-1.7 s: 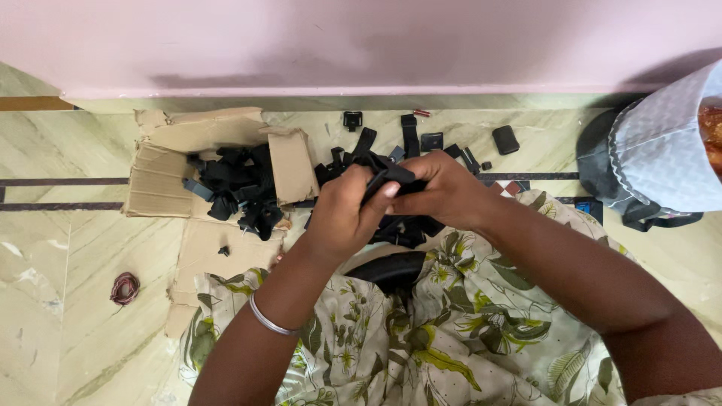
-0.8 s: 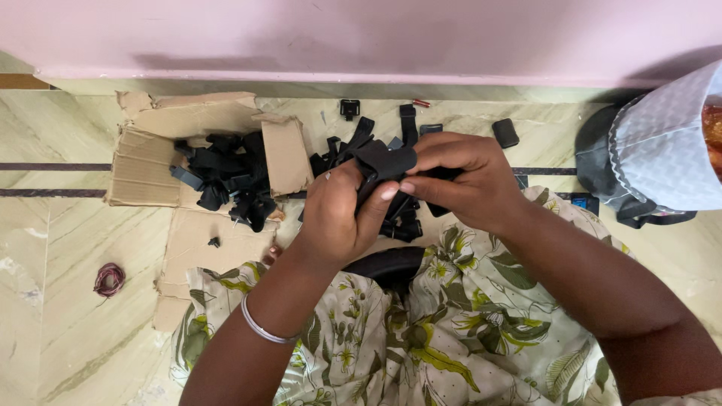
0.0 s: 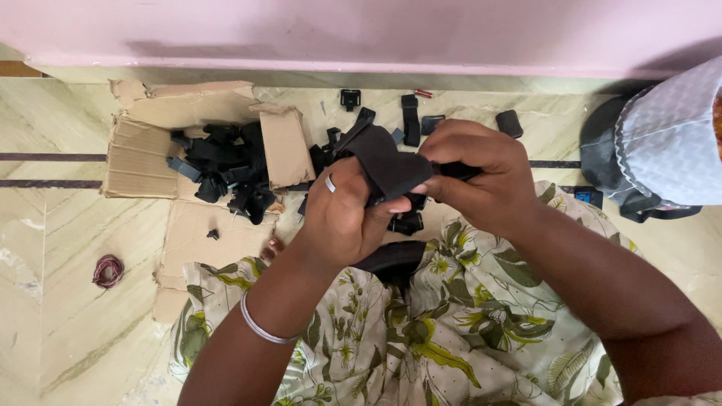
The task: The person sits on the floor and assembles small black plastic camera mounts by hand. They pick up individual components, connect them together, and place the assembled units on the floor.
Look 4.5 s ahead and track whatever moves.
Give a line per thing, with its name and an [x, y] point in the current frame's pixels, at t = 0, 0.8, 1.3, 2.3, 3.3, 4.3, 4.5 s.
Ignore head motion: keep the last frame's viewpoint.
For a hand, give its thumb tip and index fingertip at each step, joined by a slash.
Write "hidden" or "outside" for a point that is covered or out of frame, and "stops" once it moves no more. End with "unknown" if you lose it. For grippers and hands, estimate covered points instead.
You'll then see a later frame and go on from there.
left hand: [411, 195]/[395, 170] [408, 196]/[389, 171] [396, 186]/[382, 171] [399, 176]/[385, 171] [387, 174]/[369, 171] [402, 190]/[374, 188] [405, 194]/[376, 190]
right hand: [418, 187]/[420, 169] [410, 198]/[403, 185] [407, 206]/[398, 195] [397, 188]/[390, 183] [395, 192]/[396, 184] [406, 201]/[401, 187] [410, 198]/[407, 186]

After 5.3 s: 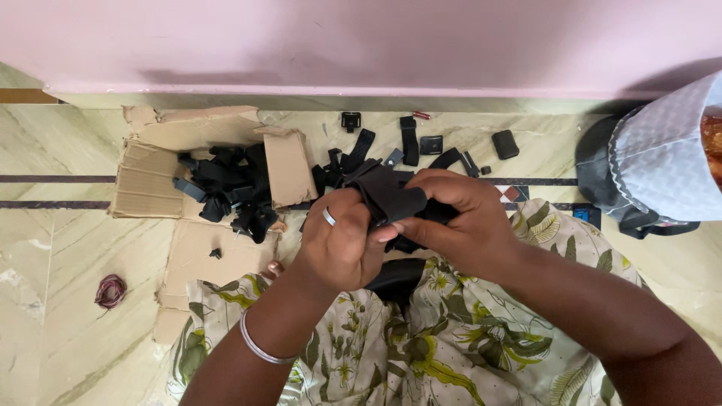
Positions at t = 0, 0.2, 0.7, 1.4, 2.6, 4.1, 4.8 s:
black elastic head strap with camera mount plate: [387, 194] [388, 195] [392, 196] [392, 187] [395, 170] [397, 179] [394, 184]
left hand: [395, 218]/[370, 214] [396, 220]/[373, 211] [396, 222]/[370, 211] [391, 203]/[376, 188] [406, 189]/[383, 150] [410, 204]/[384, 172] [412, 198]/[393, 169]
right hand: [402, 223]/[401, 215] [403, 225]/[400, 215] [422, 229]/[415, 203] [405, 219]/[404, 205] [414, 180]/[429, 175] [418, 200]/[416, 195] [426, 214]/[418, 198]

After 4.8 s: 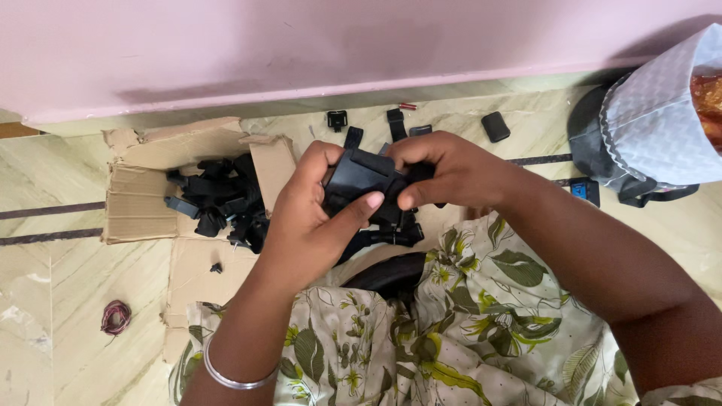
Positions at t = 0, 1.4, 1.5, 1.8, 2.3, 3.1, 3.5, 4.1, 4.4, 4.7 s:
black elastic head strap with camera mount plate: [363, 180] [265, 211] [260, 208] [266, 198] [292, 213] [376, 205] [369, 191] [291, 145] [289, 160] [287, 153]
left hand: [381, 194]/[358, 166] [151, 134]/[177, 136] [111, 128]/[130, 135] [119, 131]/[118, 135] [155, 141]/[146, 133] [384, 228]/[363, 139] [381, 222]/[368, 174] [286, 145]/[270, 134] [261, 129]/[243, 115] [278, 134]/[265, 119]
right hand: [400, 208]/[393, 192] [358, 268]/[338, 247] [375, 253]/[353, 235] [383, 236]/[353, 216] [403, 232]/[377, 205] [375, 195]/[364, 189] [384, 194]/[371, 187] [381, 156]/[399, 168] [377, 188]/[384, 197] [401, 202]/[404, 201]

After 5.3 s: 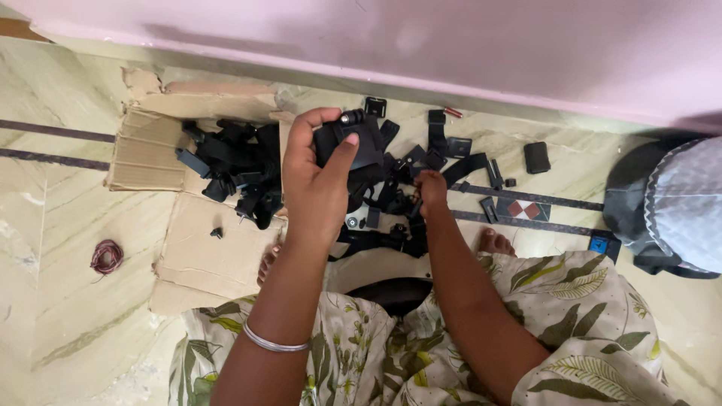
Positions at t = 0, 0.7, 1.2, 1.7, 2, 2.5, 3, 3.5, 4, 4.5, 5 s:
black elastic head strap with camera mount plate: [352, 147] [351, 146] [343, 154] [385, 176] [393, 191] [387, 197] [392, 197] [399, 201] [403, 210] [406, 207] [413, 228]
small black mount adapter with metal screw: hidden hidden [397, 59] [473, 129] [449, 141] [430, 153] [419, 169] [419, 169] [424, 172] [426, 167] [454, 208]
left hand: [354, 134]/[339, 110] [357, 137]/[343, 115] [362, 157]/[343, 121] [397, 173]/[396, 134] [401, 190]/[404, 155] [397, 199]/[399, 167] [396, 199]/[397, 165] [399, 181]/[397, 152] [392, 168]/[397, 148] [408, 180]/[411, 162] [417, 211]/[428, 189]
right hand: [417, 174]/[420, 171] [402, 162]/[395, 143] [401, 73]/[403, 59] [493, 126]/[475, 116] [453, 153]/[448, 130] [433, 168]/[419, 142] [427, 180]/[413, 151] [428, 182]/[412, 144] [423, 187]/[417, 156] [427, 178]/[423, 149] [448, 230]/[454, 181]

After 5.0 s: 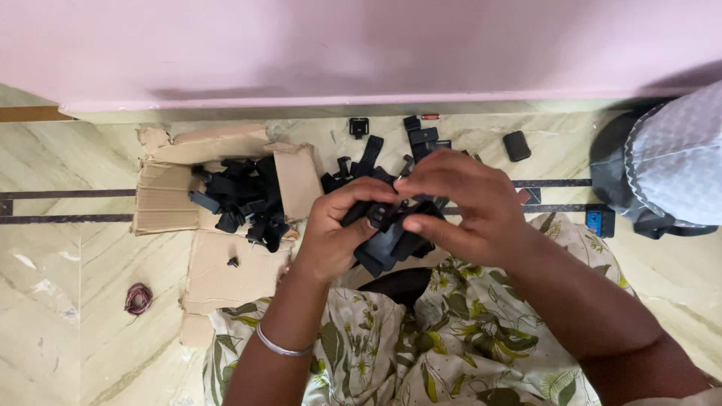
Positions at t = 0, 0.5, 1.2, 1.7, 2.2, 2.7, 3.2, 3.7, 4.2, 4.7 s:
black elastic head strap with camera mount plate: [381, 231] [374, 229] [369, 209] [361, 192] [353, 179] [351, 187] [353, 198] [358, 193] [362, 181] [348, 174]
small black mount adapter with metal screw: [404, 208] [394, 225] [392, 184] [382, 162] [373, 147] [367, 156] [372, 176] [381, 192] [388, 203] [379, 195]
left hand: [382, 216]/[389, 196] [380, 219]/[386, 206] [383, 198]/[375, 174] [376, 182]/[363, 159] [365, 168]/[353, 148] [363, 173]/[352, 152] [358, 183]/[358, 165] [356, 191]/[363, 177] [364, 195]/[368, 187] [357, 189]/[361, 180]
right hand: [404, 227]/[399, 185] [385, 243]/[408, 216] [391, 201]/[403, 172] [383, 171]/[394, 162] [390, 149]/[386, 153] [399, 150]/[403, 148] [389, 178]/[388, 171] [387, 210]/[387, 185] [397, 223]/[410, 193] [399, 214]/[424, 178]

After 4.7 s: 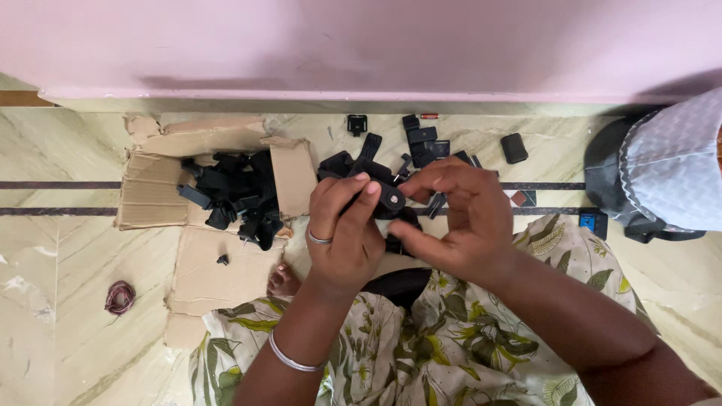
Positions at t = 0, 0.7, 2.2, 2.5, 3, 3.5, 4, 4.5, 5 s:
black elastic head strap with camera mount plate: [359, 176] [360, 175] [376, 200] [375, 199] [387, 198] [382, 192] [369, 186] [367, 178] [375, 194]
small black mount adapter with metal screw: [390, 198] [395, 191] [393, 182] [389, 179] [405, 177] [401, 171] [391, 167] [381, 166] [390, 172]
left hand: [367, 192]/[374, 184] [368, 193]/[377, 179] [366, 190]/[375, 170] [365, 187]/[371, 167] [374, 185]/[385, 165] [374, 180]/[383, 164] [377, 175]/[378, 160] [359, 177]/[364, 155] [364, 183]/[372, 162]
right hand: [409, 218]/[439, 183] [397, 217]/[434, 165] [396, 205]/[417, 165] [396, 201]/[422, 155] [405, 189]/[426, 153] [403, 190]/[405, 172] [406, 170]/[404, 167] [398, 171]/[409, 145] [383, 193]/[396, 173]

